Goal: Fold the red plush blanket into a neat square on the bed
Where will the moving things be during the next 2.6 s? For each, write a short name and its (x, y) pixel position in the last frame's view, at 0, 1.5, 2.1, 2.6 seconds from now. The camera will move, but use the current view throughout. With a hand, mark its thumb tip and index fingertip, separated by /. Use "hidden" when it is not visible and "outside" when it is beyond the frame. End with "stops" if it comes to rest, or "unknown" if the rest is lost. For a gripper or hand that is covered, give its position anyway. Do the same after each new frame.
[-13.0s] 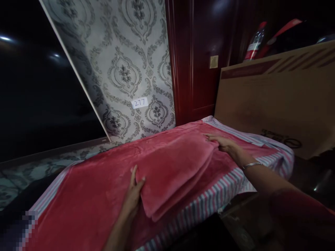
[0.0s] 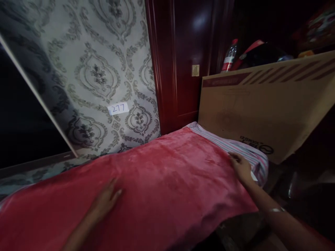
red plush blanket: (152, 195) (169, 173) (165, 173) (158, 167)
right hand: (230, 156)/(227, 153) (238, 158)/(242, 161) (212, 146)/(210, 144) unknown

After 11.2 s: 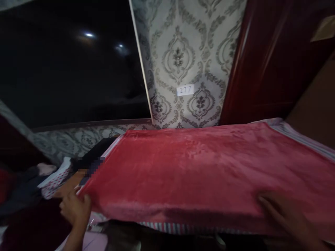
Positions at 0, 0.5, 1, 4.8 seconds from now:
red plush blanket: (204, 174) (193, 175) (197, 162) (206, 154)
left hand: (90, 189)/(86, 185) (177, 149)/(171, 142) (184, 151)/(180, 145) (180, 152)/(178, 147)
right hand: (260, 199)/(255, 197) (238, 189)/(234, 176) (226, 163)/(221, 155) (297, 144)/(299, 142)

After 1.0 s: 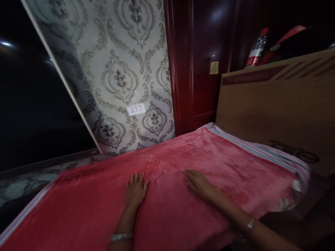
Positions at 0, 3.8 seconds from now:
red plush blanket: (162, 192) (171, 174)
right hand: (188, 182)/(183, 174) (227, 144)/(228, 141)

